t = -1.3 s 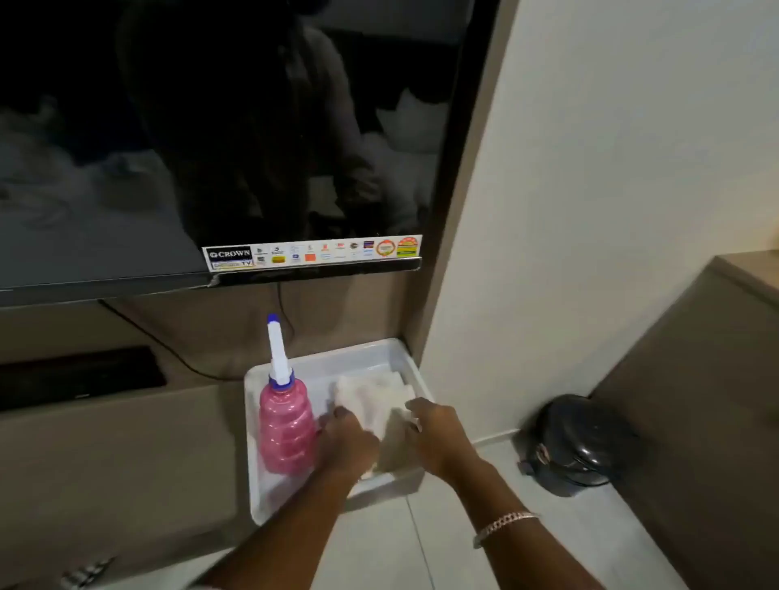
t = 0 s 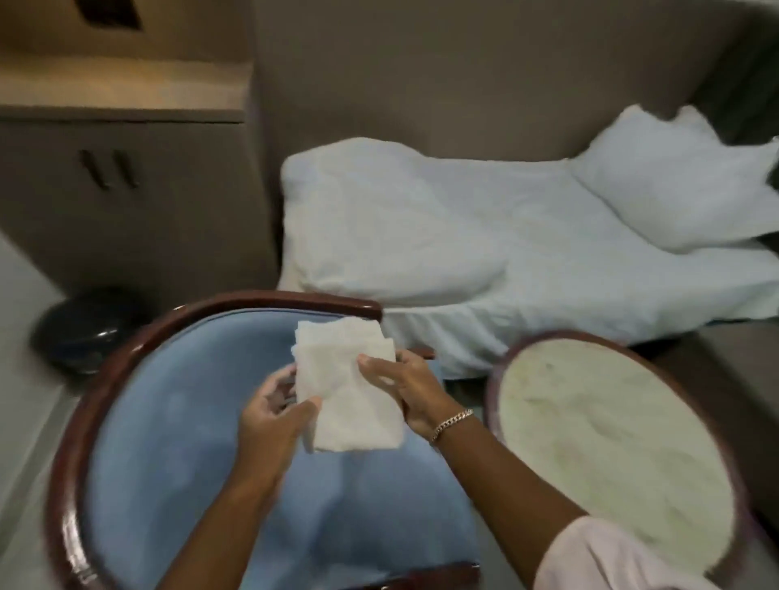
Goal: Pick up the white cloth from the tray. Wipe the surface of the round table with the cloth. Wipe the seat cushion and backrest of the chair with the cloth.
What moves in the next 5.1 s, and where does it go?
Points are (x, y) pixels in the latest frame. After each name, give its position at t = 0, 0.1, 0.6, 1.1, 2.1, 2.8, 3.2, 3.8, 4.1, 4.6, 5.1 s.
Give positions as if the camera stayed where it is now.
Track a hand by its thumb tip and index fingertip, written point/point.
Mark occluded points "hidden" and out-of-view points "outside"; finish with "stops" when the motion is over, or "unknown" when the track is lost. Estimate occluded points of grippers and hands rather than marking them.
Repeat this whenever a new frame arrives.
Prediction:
white folded cloth: (348, 384) (419, 388) (529, 405) (522, 348) (588, 445) (558, 368) (666, 397) (635, 407) (533, 453) (366, 412) (348, 441)
left hand: (315, 410)/(310, 371) (388, 407)/(382, 373) (462, 397)/(458, 383) (441, 402)/(421, 377) (441, 402)/(422, 376) (534, 405)/(520, 378) (535, 398)/(517, 371) (528, 396)/(512, 374) (481, 431)/(463, 413) (314, 528)/(257, 538) (302, 534)/(241, 545)
right hand: (358, 368)/(364, 361) (425, 371)/(430, 362) (539, 392)/(548, 390) (496, 350)/(515, 337) (554, 434)/(585, 427) (539, 370)/(547, 351) (639, 385)/(665, 387) (604, 408)/(622, 390) (542, 500)/(524, 468) (349, 426)/(342, 403) (337, 480)/(327, 450)

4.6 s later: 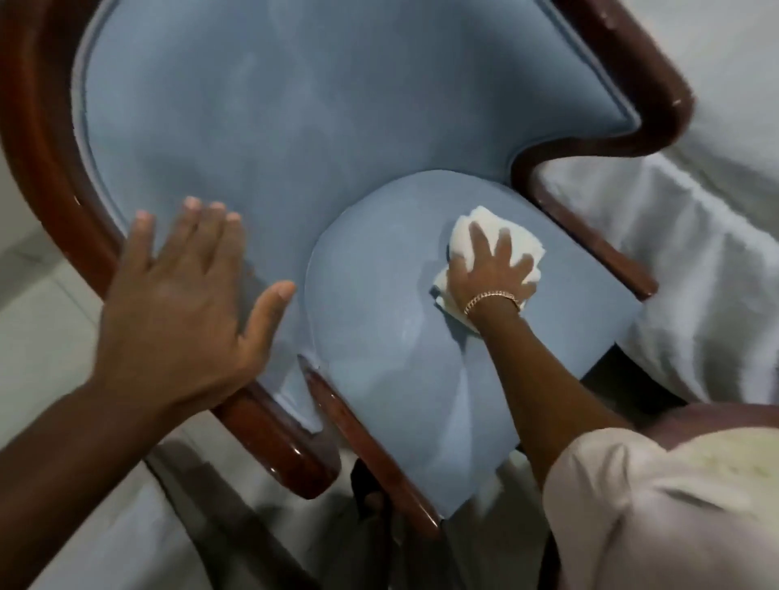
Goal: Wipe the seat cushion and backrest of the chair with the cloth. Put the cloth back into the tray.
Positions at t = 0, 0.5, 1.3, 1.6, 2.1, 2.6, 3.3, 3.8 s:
white folded cloth: (489, 262) (438, 269) (483, 357) (260, 185) (181, 26) (259, 105) (121, 148) outside
left hand: (283, 281)/(228, 222) (266, 271)/(201, 206) (162, 184)/(118, 96) outside outside outside outside outside
right hand: (455, 255)/(475, 225) (390, 290)/(410, 255) (453, 412)/(454, 349) (241, 137)/(246, 145) (148, 11)/outside (218, 84)/(289, 89) (88, 125)/(144, 141) outside

